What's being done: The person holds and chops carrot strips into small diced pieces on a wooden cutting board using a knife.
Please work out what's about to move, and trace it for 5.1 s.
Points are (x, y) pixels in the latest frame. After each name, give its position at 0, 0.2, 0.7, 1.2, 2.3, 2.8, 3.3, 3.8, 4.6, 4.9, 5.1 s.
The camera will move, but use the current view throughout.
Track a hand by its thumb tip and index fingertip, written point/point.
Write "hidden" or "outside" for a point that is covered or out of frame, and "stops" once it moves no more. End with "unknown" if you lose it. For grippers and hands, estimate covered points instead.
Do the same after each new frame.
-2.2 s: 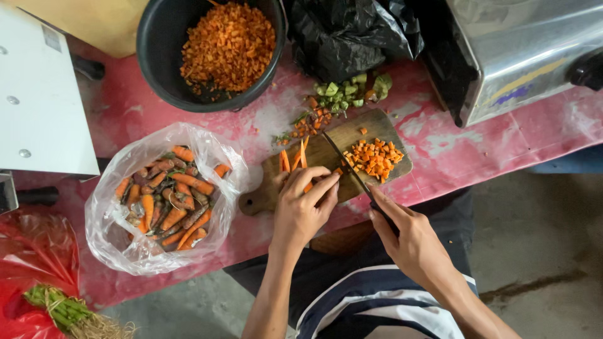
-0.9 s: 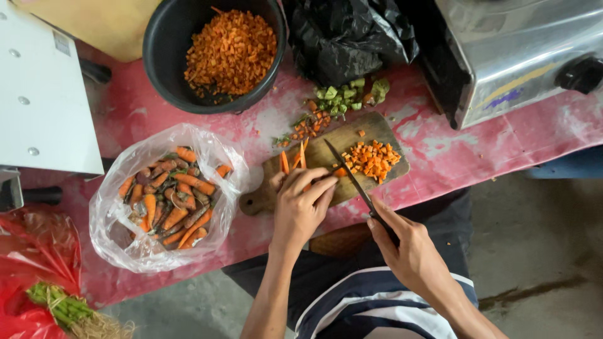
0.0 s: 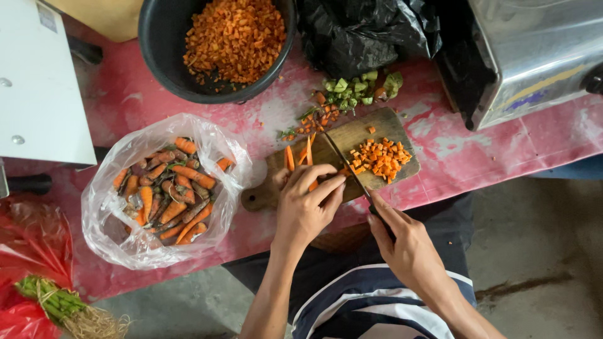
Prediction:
black-handled kitchen knife: (360, 186) (370, 185) (368, 189) (363, 187) (380, 187) (373, 190) (374, 191) (374, 187) (373, 189) (369, 185) (377, 183)
right hand: (370, 221)/(372, 189) (380, 222)/(385, 194) (378, 227)/(382, 198) (373, 223)/(378, 198) (390, 225)/(395, 193) (382, 224)/(386, 196) (384, 227)/(388, 199) (382, 224)/(388, 195) (380, 226)/(386, 194) (381, 222)/(384, 196) (386, 221)/(390, 190)

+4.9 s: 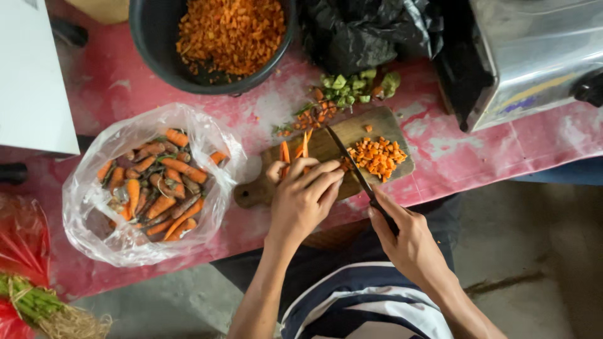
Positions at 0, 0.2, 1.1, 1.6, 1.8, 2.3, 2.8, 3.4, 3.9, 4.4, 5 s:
black-handled kitchen knife: (363, 181) (372, 179) (361, 181) (367, 183) (366, 182) (363, 180) (365, 180) (364, 184) (361, 176) (365, 156) (368, 163)
bunch of carrot strips: (333, 169) (334, 167) (335, 168) (335, 170) (336, 169) (335, 170) (336, 170) (334, 169) (336, 171) (344, 160) (342, 153)
left hand: (339, 180)/(341, 175) (338, 180)/(340, 175) (340, 180)/(342, 170) (338, 177)/(338, 173) (340, 176)/(340, 173) (341, 180)/(341, 174) (340, 180)/(342, 175) (340, 178)/(339, 174) (342, 181)/(342, 177) (346, 174)/(348, 167) (346, 166)/(345, 159)
right hand: (374, 218)/(377, 192) (380, 216)/(384, 186) (369, 215)/(373, 188) (376, 222)/(380, 190) (372, 217)/(378, 189) (372, 215)/(377, 189) (372, 217)/(378, 188) (373, 220)/(378, 193) (368, 207)/(372, 181) (379, 187)/(376, 163) (380, 195)/(381, 167)

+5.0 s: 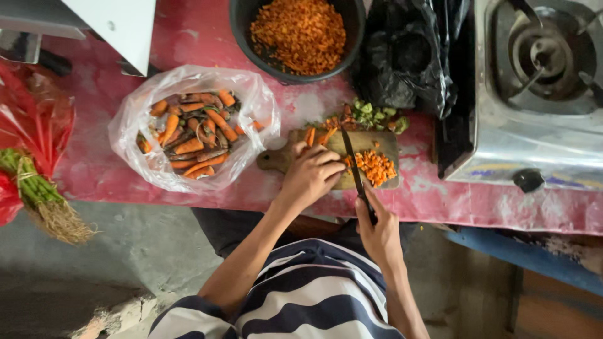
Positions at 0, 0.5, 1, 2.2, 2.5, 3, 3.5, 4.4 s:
black-handled kitchen knife: (357, 177) (361, 181) (361, 182) (371, 181) (363, 183) (379, 178) (373, 187) (371, 187)
right hand: (358, 203)/(364, 184) (363, 210)/(369, 192) (362, 208)/(368, 191) (373, 209)/(374, 189) (366, 211)/(371, 194) (382, 198)/(374, 199) (377, 216)/(380, 195) (375, 215)/(380, 195)

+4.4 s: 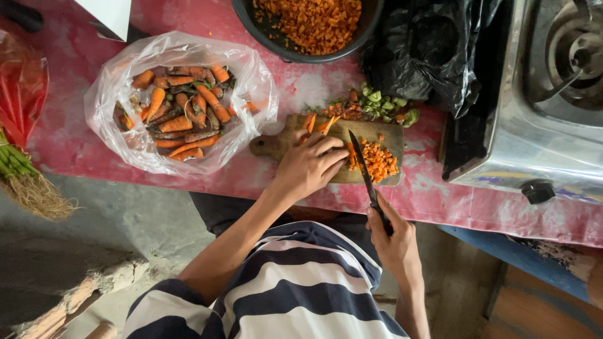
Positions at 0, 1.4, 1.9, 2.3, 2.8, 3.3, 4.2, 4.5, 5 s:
black-handled kitchen knife: (369, 183) (368, 179) (368, 177) (366, 175) (380, 176) (388, 179) (388, 172) (390, 168) (395, 160)
bunch of carrot strips: (351, 156) (349, 154) (349, 153) (350, 151) (361, 161) (368, 170) hidden hidden hidden
small pile of diced carrot: (379, 161) (379, 161) (379, 161) (379, 161) (379, 161) (379, 161) (379, 161) (394, 174) (390, 162)
left hand: (340, 165)/(345, 153) (340, 164)/(343, 149) (343, 164)/(345, 151) (345, 164)/(345, 155) (353, 168)/(353, 159) (360, 176)/(353, 172) (366, 183)/(363, 175) (373, 211)/(397, 196) (361, 201)/(388, 184)
right hand: (370, 213)/(377, 192) (368, 208)/(371, 187) (368, 206)/(371, 186) (368, 204)/(371, 185) (378, 204)/(380, 186) (384, 204)/(380, 200) (383, 190)/(383, 176) unknown

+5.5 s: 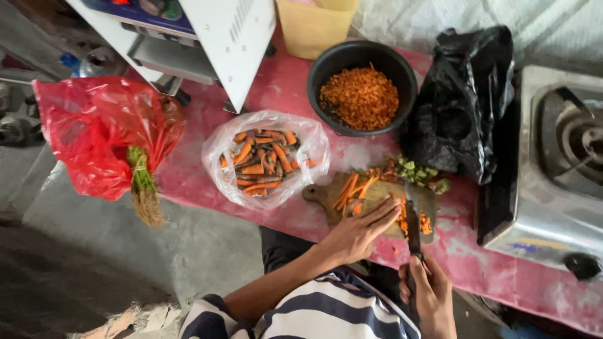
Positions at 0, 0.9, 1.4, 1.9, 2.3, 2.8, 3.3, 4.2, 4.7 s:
black-handled kitchen knife: (415, 247) (405, 232) (402, 230) (397, 228) (406, 229) (410, 242) (391, 247) (393, 249) (383, 254)
thin carrot strip: (364, 186) (364, 186) (364, 186) (364, 186) (364, 186) (364, 186) (362, 212) (362, 208) (360, 218)
small pile of diced carrot: (415, 219) (411, 212) (409, 214) (407, 211) (409, 214) (401, 220) (402, 228) stops
left hand: (372, 238)/(398, 210) (369, 226)/(390, 195) (369, 228)/(387, 198) (368, 221)/(382, 194) (379, 243)/(396, 213) (359, 222)/(356, 198) (353, 233)/(355, 222) (358, 218)/(360, 206) (359, 230)/(361, 214)
right hand: (414, 260)/(406, 257) (406, 256)/(400, 242) (404, 255)/(398, 241) (399, 257)/(393, 245) (403, 253)/(398, 245) (406, 266)/(408, 248) (389, 271)/(398, 254) (388, 274)/(393, 264) (379, 280)/(388, 268)

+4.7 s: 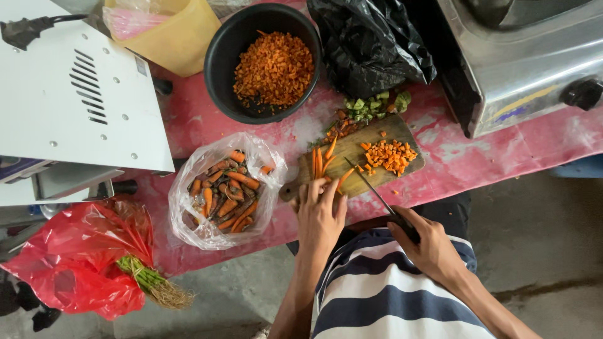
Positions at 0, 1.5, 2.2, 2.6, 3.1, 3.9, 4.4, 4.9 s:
black-handled kitchen knife: (382, 201) (377, 194) (374, 190) (370, 187) (373, 186) (369, 191) (368, 191) (372, 196)
left hand: (344, 197)/(337, 181) (346, 190)/(349, 179) stops
right hand: (392, 228)/(395, 209) (385, 219)/(385, 197) (387, 219)/(386, 197) (382, 214)/(381, 191) (385, 213)/(383, 192) (380, 218)/(378, 192) (379, 218)/(377, 191) (383, 223)/(380, 198)

